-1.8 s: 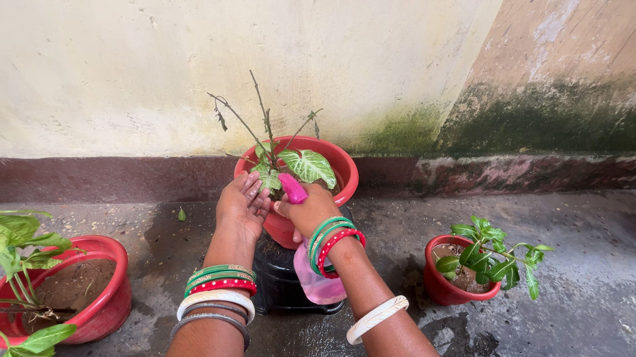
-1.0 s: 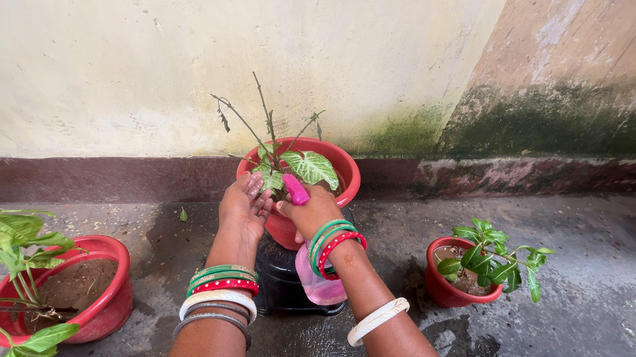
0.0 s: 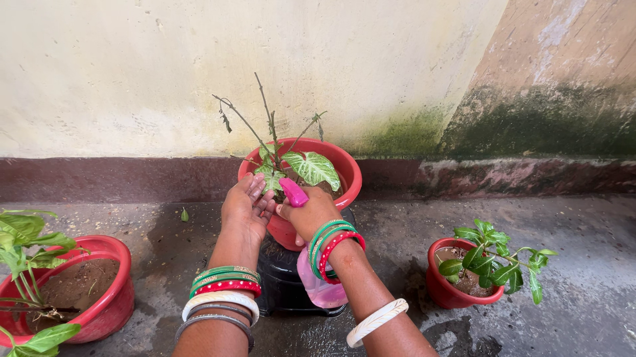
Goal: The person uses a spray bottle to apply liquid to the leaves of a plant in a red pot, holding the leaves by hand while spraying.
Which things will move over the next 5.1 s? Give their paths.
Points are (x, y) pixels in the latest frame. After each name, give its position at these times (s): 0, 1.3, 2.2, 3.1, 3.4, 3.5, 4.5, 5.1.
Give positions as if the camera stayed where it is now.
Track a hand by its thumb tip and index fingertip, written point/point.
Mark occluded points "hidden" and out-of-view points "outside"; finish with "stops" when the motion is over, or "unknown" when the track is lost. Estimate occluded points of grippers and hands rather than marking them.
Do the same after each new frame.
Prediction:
pink spray bottle: (313, 260) (331, 251) (341, 251) (330, 252) (327, 254) (327, 254) (312, 258) (308, 257)
left hand: (248, 175)/(261, 176) (283, 162)/(292, 163) (288, 166)/(297, 170) (283, 164)/(295, 169) (281, 165)/(293, 169) (281, 165)/(293, 169) (254, 167)/(265, 168) (253, 174)/(255, 175)
right hand: (279, 208)/(288, 207) (307, 193)/(312, 194) (320, 195)/(324, 196) (306, 196)/(311, 196) (302, 200)/(306, 202) (302, 200)/(306, 202) (280, 204)/(292, 207) (276, 202)/(284, 210)

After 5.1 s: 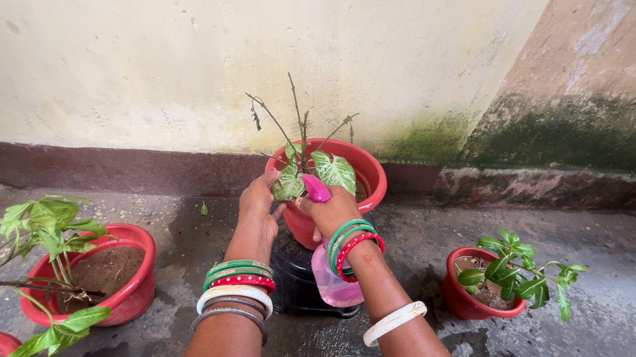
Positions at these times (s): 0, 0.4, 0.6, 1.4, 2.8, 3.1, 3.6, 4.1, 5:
left hand: (275, 172)/(276, 173) (280, 168)/(282, 173) (280, 166)/(281, 170) (273, 160)/(283, 164) (275, 160)/(281, 160) (276, 161)/(282, 161) (275, 159)/(278, 158) (275, 159)/(282, 159) (274, 156)/(287, 162)

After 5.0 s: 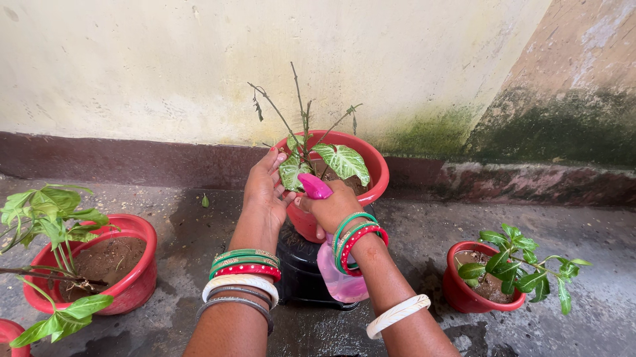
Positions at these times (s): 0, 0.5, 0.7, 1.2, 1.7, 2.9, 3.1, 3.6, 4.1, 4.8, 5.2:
pink spray bottle: (332, 254) (333, 252) (335, 254) (335, 253) (335, 249) (363, 245) (367, 244) (357, 240) (348, 241) (363, 244) (365, 247)
left hand: (274, 147)/(287, 153) (274, 146)/(285, 151) (274, 147)/(287, 151) (268, 142)/(281, 144) (276, 142)/(286, 141) (332, 159)/(337, 163) (324, 159)/(329, 163) (312, 155)/(320, 161) (310, 152)/(317, 150) (325, 153)/(330, 158) (316, 153)/(322, 156)
right hand: (298, 201)/(307, 207) (302, 201)/(312, 207) (303, 203)/(310, 207) (303, 200)/(316, 203) (308, 196)/(317, 199) (343, 188)/(348, 192) (345, 185)/(352, 192) (334, 186)/(340, 188) (327, 184)/(334, 186) (342, 188)/(348, 193) (341, 189)/(347, 193)

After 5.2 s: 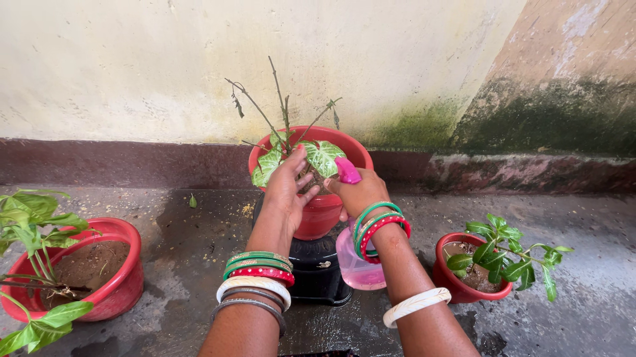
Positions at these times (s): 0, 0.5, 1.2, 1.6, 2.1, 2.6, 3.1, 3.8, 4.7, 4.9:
pink spray bottle: (352, 240) (317, 243) (310, 251) (308, 248) (315, 253) (319, 242) (338, 234) (332, 241) (337, 240) (341, 242)
left hand: (300, 148)/(306, 150) (258, 147)/(266, 150) (264, 147)/(272, 148) (264, 151)/(269, 148) (259, 147)/(269, 155) (263, 153)/(271, 156) (304, 148)/(315, 152) (299, 149)/(305, 150) (287, 148)/(302, 157) (284, 149)/(299, 158)
right hand: (326, 183)/(333, 187) (288, 188)/(297, 194) (278, 197)/(287, 198) (277, 196)/(284, 197) (281, 198)/(288, 204) (290, 189)/(299, 195) (318, 178)/(322, 179) (315, 182)/(317, 185) (313, 183)/(321, 183) (316, 186)/(323, 186)

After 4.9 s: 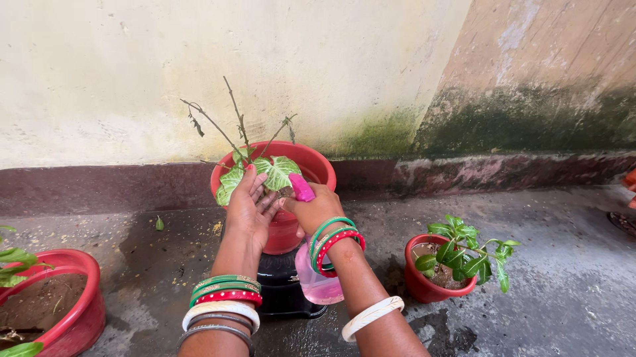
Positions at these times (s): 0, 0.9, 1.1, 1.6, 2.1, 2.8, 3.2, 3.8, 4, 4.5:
right hand: (282, 202)/(290, 202) (281, 203)/(288, 205) (281, 204)/(289, 205) (276, 202)/(283, 202) (276, 201)/(283, 200) (273, 203)/(280, 204) (273, 203)/(279, 203) (270, 206)/(277, 204) (269, 207)/(277, 208) (265, 207)/(275, 208)

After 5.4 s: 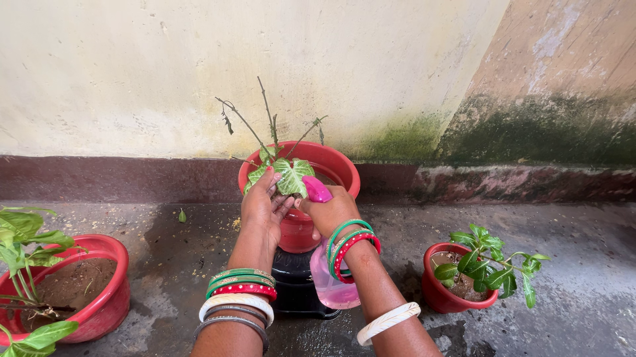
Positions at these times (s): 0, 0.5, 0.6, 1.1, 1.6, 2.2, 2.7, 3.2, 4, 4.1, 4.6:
pink spray bottle: (326, 258) (328, 260) (330, 261) (327, 261) (323, 259) (321, 255) (303, 264) (293, 265) (300, 264) stops
left hand: (268, 168)/(280, 174) (270, 165)/(279, 169) (270, 166)/(278, 169) (269, 164)/(278, 168) (265, 164)/(273, 167) (258, 163)/(262, 163) (250, 170)/(258, 175) (246, 166)/(254, 170) (250, 167)/(255, 171) (250, 166)/(258, 172) (254, 168)/(261, 173)
right hand: (297, 202)/(306, 206) (302, 203)/(309, 206) (303, 204)/(310, 207) (301, 204)/(308, 207) (297, 202)/(305, 206) (296, 197)/(305, 202) (271, 210)/(281, 213) (260, 211)/(268, 212) (268, 211)/(272, 209) (267, 211)/(273, 210) (269, 209)/(277, 210)

